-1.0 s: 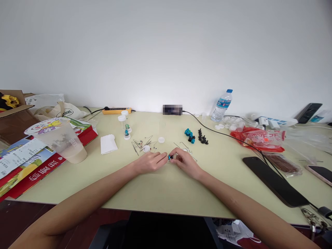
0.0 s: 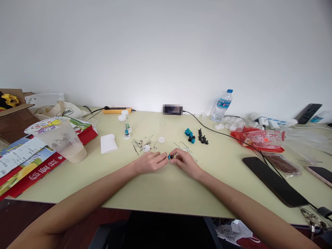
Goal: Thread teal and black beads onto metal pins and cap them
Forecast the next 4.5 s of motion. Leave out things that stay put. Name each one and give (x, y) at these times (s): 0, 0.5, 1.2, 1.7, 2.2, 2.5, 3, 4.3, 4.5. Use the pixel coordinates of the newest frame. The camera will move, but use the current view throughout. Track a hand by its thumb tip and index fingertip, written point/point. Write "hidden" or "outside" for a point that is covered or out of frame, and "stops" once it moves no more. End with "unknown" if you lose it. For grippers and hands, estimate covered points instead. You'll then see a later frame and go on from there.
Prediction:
right hand: (171, 159)/(171, 158) (174, 154)/(174, 163) (172, 155)/(173, 164) (172, 156)/(173, 162) (171, 157)/(172, 162) (171, 157)/(172, 161) (171, 157)/(173, 163) (172, 156)/(174, 164) (170, 159)/(173, 160)

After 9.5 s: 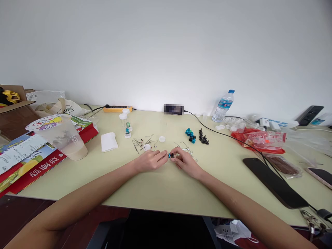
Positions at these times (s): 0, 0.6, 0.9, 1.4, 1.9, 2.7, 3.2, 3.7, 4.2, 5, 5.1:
right hand: (171, 158)/(172, 157) (171, 158)/(173, 158) (172, 155)/(174, 161) (171, 157)/(174, 157) (172, 157)/(174, 157) (171, 157)/(174, 158) (171, 158)/(174, 158) (173, 155)/(174, 160) (172, 149)/(173, 156) (174, 144)/(175, 155) (174, 144)/(175, 154)

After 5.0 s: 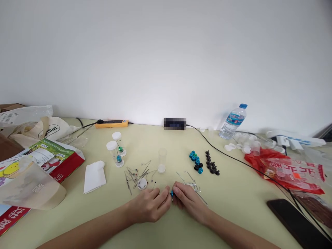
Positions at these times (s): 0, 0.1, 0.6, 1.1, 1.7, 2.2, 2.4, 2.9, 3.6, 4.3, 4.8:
left hand: (164, 202)/(169, 196) (164, 202)/(169, 195) (163, 199)/(168, 194) (164, 203)/(168, 200) (167, 194)/(168, 194) (167, 194)/(169, 189) (167, 195)/(168, 190) (167, 194)/(169, 195) (165, 190)/(167, 191) stops
right hand: (175, 187)/(177, 202) (175, 187)/(177, 201) (173, 188)/(175, 200) (176, 185)/(176, 197) (175, 192)/(176, 201) (176, 189)/(176, 200) (174, 191)/(176, 202) (173, 195)/(174, 201) (171, 198)/(173, 196) (171, 194)/(171, 189) (178, 188)/(171, 186)

